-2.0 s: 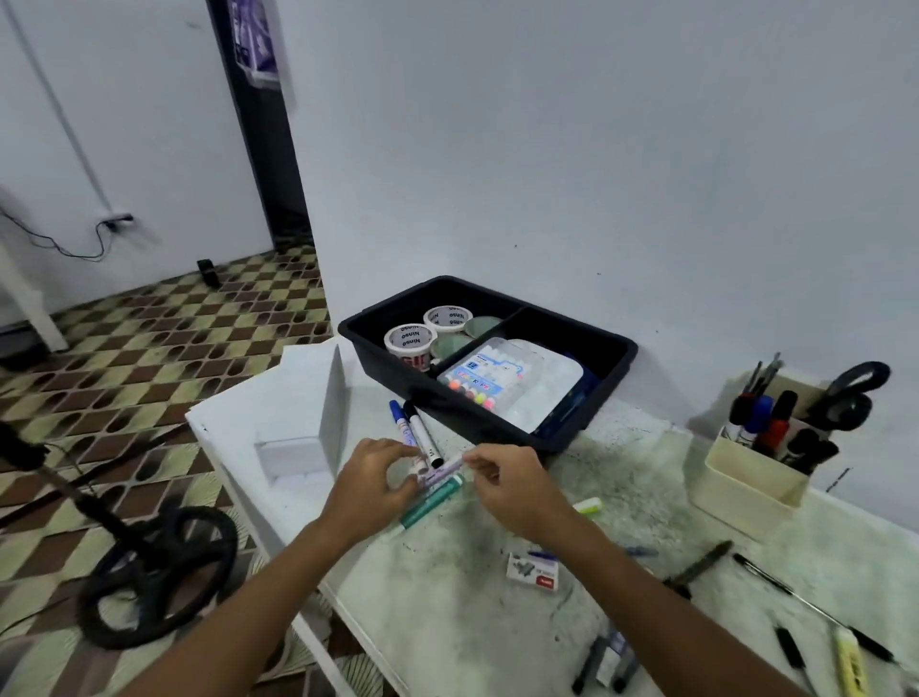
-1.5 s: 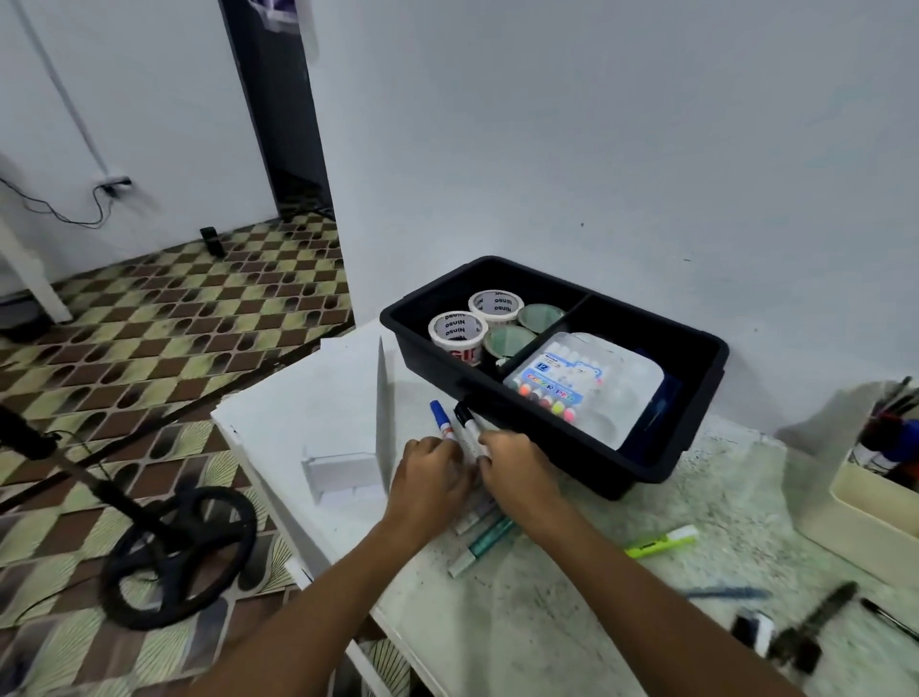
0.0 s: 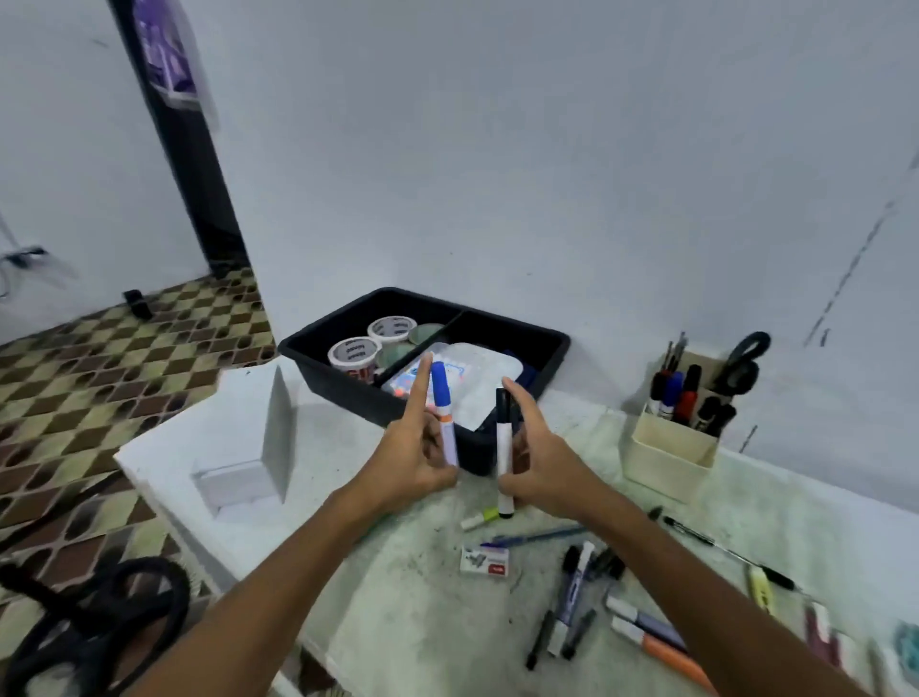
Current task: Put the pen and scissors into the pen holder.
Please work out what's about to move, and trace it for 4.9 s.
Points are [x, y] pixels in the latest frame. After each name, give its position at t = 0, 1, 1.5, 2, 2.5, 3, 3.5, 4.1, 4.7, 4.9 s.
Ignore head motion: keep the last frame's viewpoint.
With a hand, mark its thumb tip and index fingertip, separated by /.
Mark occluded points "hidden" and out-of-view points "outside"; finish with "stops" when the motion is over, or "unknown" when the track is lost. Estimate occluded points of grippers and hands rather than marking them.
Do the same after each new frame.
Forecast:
blue-capped white marker: [444, 412] [621, 519] [604, 497] [718, 336] [722, 356] [694, 380] [696, 388] [699, 396] stops
black-capped white marker: [504, 451] [699, 509] [687, 503] [778, 362] [755, 366] [722, 396] [712, 401] [700, 407] stops
left hand: [456, 465]/[429, 351] [618, 526]/[604, 471] [572, 483]/[581, 473] [716, 323]/[735, 286] [714, 351]/[735, 328] [708, 376]/[710, 371] [685, 386]/[700, 392] [641, 422]/[650, 400] [662, 502]/[673, 478] [689, 528]/[709, 510]
right hand: [503, 477]/[499, 373] [686, 528]/[703, 429] [679, 512]/[688, 427] [784, 361]/[820, 308] [753, 372]/[767, 334] [742, 395]/[743, 384] [769, 420]/[738, 391] [763, 430]/[728, 379] [765, 439]/[740, 377] [782, 493]/[767, 445]

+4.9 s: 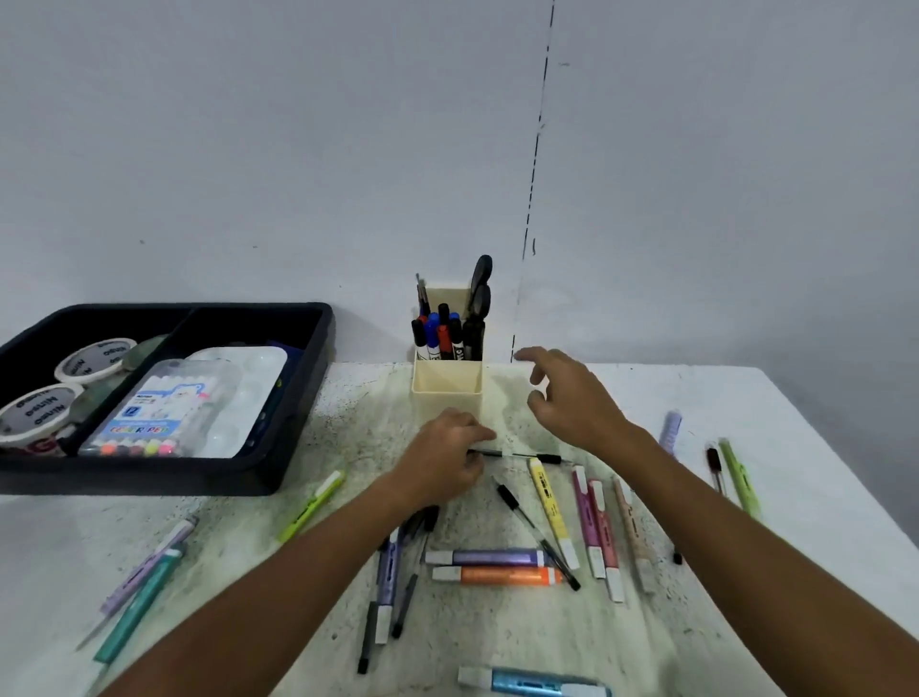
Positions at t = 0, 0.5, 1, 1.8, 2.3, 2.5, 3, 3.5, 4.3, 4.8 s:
black pen with clear barrel: [517, 456] [515, 440] [506, 421] [828, 469] [813, 468] [785, 463] [763, 463] [791, 456] hidden hidden
black pen with clear barrel: [537, 533] [535, 534] [576, 435] [813, 478] [792, 474] [766, 470] [740, 470] [768, 464] hidden hidden
black gel pen: [715, 466] [715, 466] [715, 466] [715, 466] [723, 471] [714, 440] [741, 473] [770, 460] hidden hidden
black capped ballpoint pen: [646, 526] [646, 526] [646, 526] [646, 526] [646, 526] [646, 526] [646, 526] [875, 493] [749, 450] hidden
dark ballpoint pen: [436, 489] [436, 489] [436, 489] [436, 489] [436, 489] [436, 489] [436, 489] [436, 489] [436, 489] [445, 471]
bunch of black pens: hidden hidden hidden hidden hidden hidden hidden hidden [654, 419] [555, 430]
left hand: [478, 452]/[490, 428] [492, 451]/[504, 432] [500, 439]/[500, 426] [733, 493]/[718, 493] [720, 479]/[711, 487] [710, 454]/[713, 461] [723, 481]/[703, 486] [687, 486]/[674, 494] [637, 438]/[634, 429] [455, 467]/[442, 464]
right hand: [533, 392]/[514, 355] [511, 506]/[525, 495] [549, 417]/[563, 419] [795, 427]/[803, 414] [793, 428]/[781, 417] [773, 420]/[762, 412] [731, 440]/[720, 421] [765, 425]/[758, 406] [609, 411]/[609, 391] [522, 409]/[520, 393]

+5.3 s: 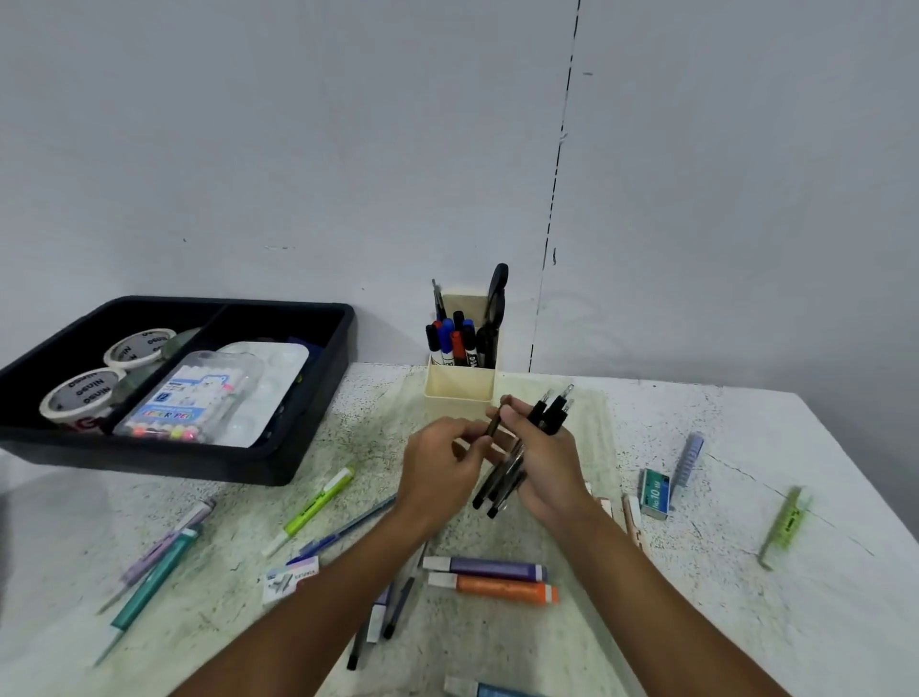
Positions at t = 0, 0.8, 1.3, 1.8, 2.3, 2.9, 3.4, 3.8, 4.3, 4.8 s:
black capped ballpoint pen: [405, 592] [405, 592] [423, 498] [442, 452] hidden hidden hidden hidden hidden hidden
blue ballpoint pen: [342, 530] [342, 530] [342, 530] [342, 530] [342, 530] [370, 435] [403, 473] [370, 463] [425, 468] [438, 472]
black capped ballpoint pen: [358, 644] [358, 644] [358, 644] [358, 644] [358, 644] [358, 644] [358, 644] [358, 644] [358, 644] [366, 521]
bunch of black pens: [526, 450] [497, 436] [504, 446] [466, 463] [438, 457] [445, 451] [415, 455] [383, 445] [443, 449] [452, 456]
left hand: [487, 434]/[493, 429] [440, 505]/[425, 499] [432, 441]/[428, 445] [448, 398]/[450, 396] [364, 478]/[364, 478] [361, 453]/[365, 455] [383, 454]/[400, 435] [307, 488]/[315, 471] [389, 594]/[392, 496] [375, 520]/[366, 517]
right hand: [501, 415]/[498, 406] [470, 412]/[461, 401] [476, 413]/[466, 408] [415, 444]/[417, 429] [402, 445]/[393, 438] [414, 428]/[412, 417] [373, 430]/[380, 418] [357, 429]/[349, 419] [416, 434]/[408, 421] [425, 444]/[418, 427]

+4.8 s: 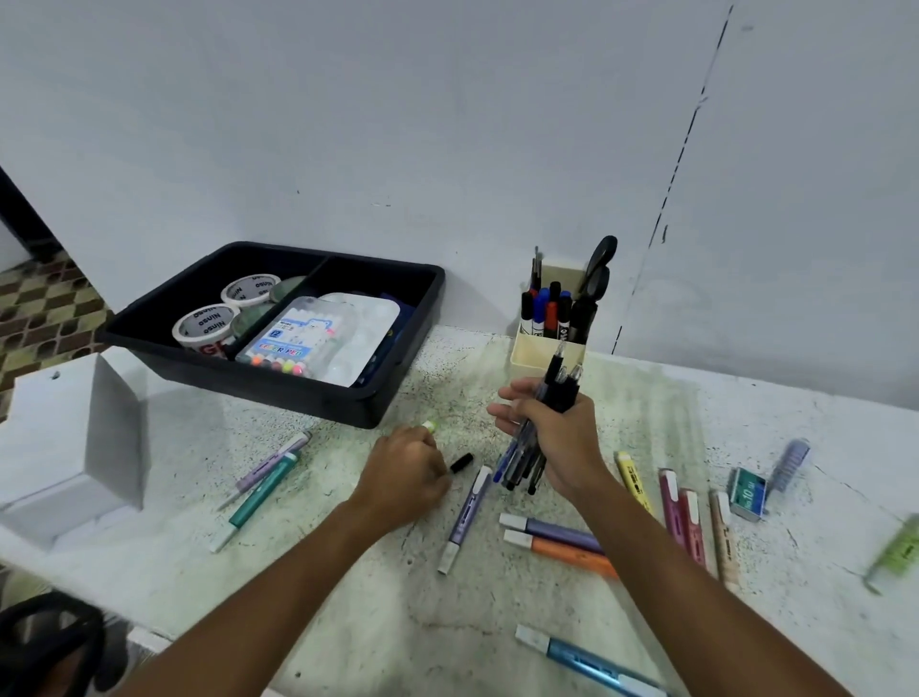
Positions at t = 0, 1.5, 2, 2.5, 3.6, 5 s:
bunch of black pens: [540, 424] [561, 323] [545, 308] [541, 327] [547, 354] [547, 358]
left hand: [454, 474]/[446, 470] [499, 320]/[511, 320] [524, 302]/[523, 280] [519, 321]/[520, 313] [540, 368]/[545, 344] [536, 369]/[546, 346]
right hand: [514, 409]/[509, 391] [527, 315]/[524, 304] [513, 315]/[508, 309] [507, 353]/[509, 328] [551, 374]/[553, 335] [548, 373]/[544, 350]

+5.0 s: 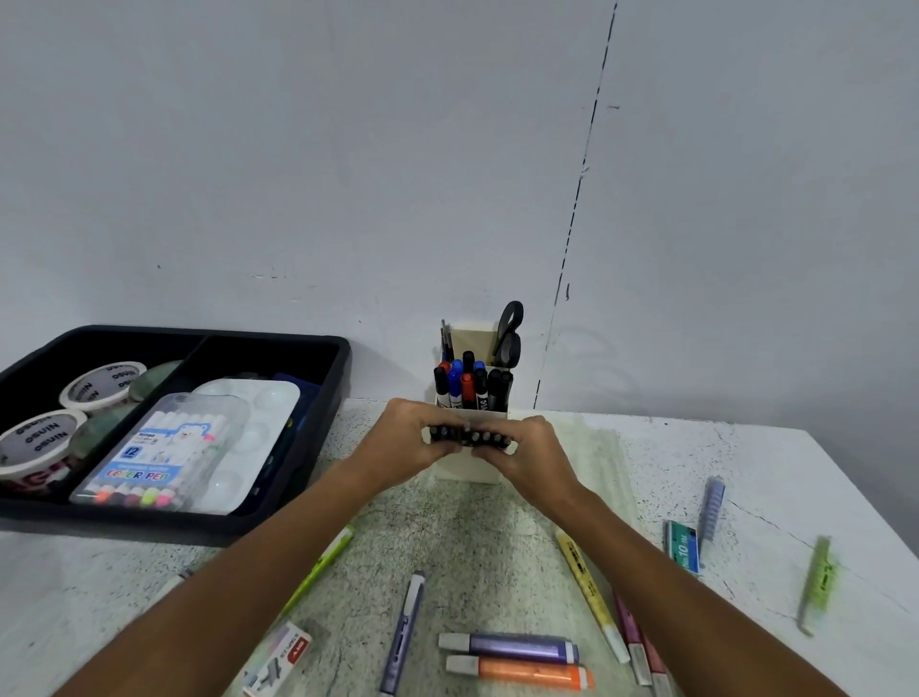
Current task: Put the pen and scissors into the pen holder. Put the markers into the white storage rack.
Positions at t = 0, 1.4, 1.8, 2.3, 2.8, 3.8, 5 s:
white storage rack: outside outside outside outside outside outside [648, 488]
left hand: [459, 448]/[468, 422] [470, 488]/[445, 413] [431, 530]/[413, 464] [1, 674]/outside outside outside [654, 537]/[608, 359]
right hand: [473, 451]/[465, 425] [474, 471]/[503, 403] [494, 510]/[504, 481] [142, 640]/[141, 591] outside outside [666, 563]/[683, 373]

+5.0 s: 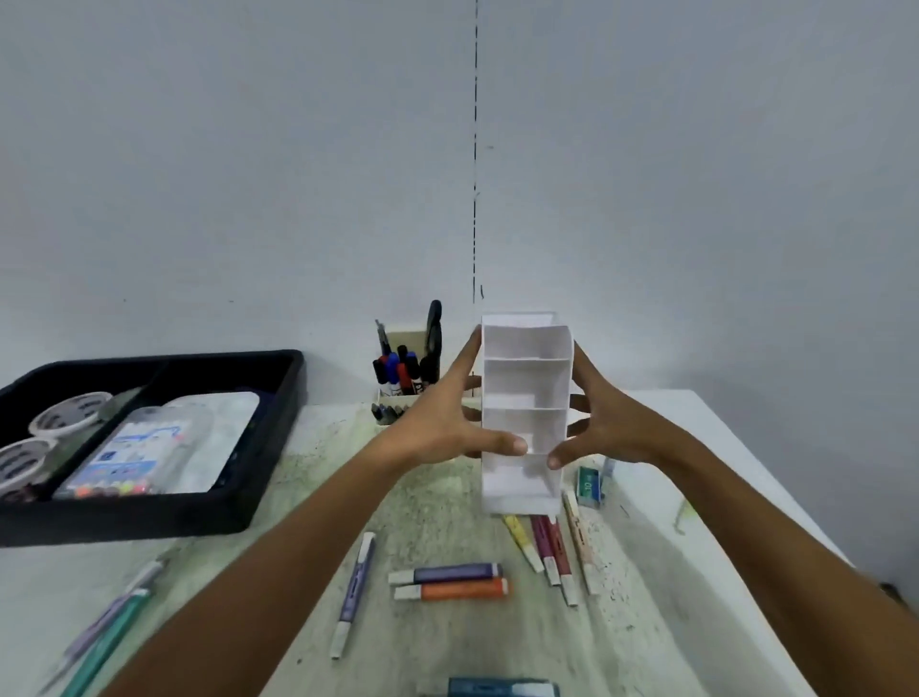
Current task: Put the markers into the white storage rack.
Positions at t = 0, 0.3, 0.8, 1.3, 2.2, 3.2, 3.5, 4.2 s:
white storage rack: [524, 412] [541, 377] [531, 362] stops
pink highlighter: [561, 560] [561, 560] [561, 560] [561, 560] [550, 527] [533, 263] [543, 299] [545, 311]
beige highlighter: [582, 543] [582, 543] [582, 543] [582, 543] [580, 538] [586, 264] [571, 297] [560, 310]
left hand: [528, 444]/[490, 325] [553, 430]/[509, 321] [545, 413]/[501, 329] [549, 500]/[531, 455] [545, 510]/[542, 474] [526, 267]/[527, 244] [546, 301]/[550, 295] [607, 405]/[610, 394]
right hand: [545, 467]/[547, 330] [544, 432]/[562, 311] [534, 413]/[557, 308] [563, 488]/[550, 444] [578, 531]/[558, 471] [594, 257]/[600, 246] [570, 301]/[570, 290] [647, 380]/[636, 367]

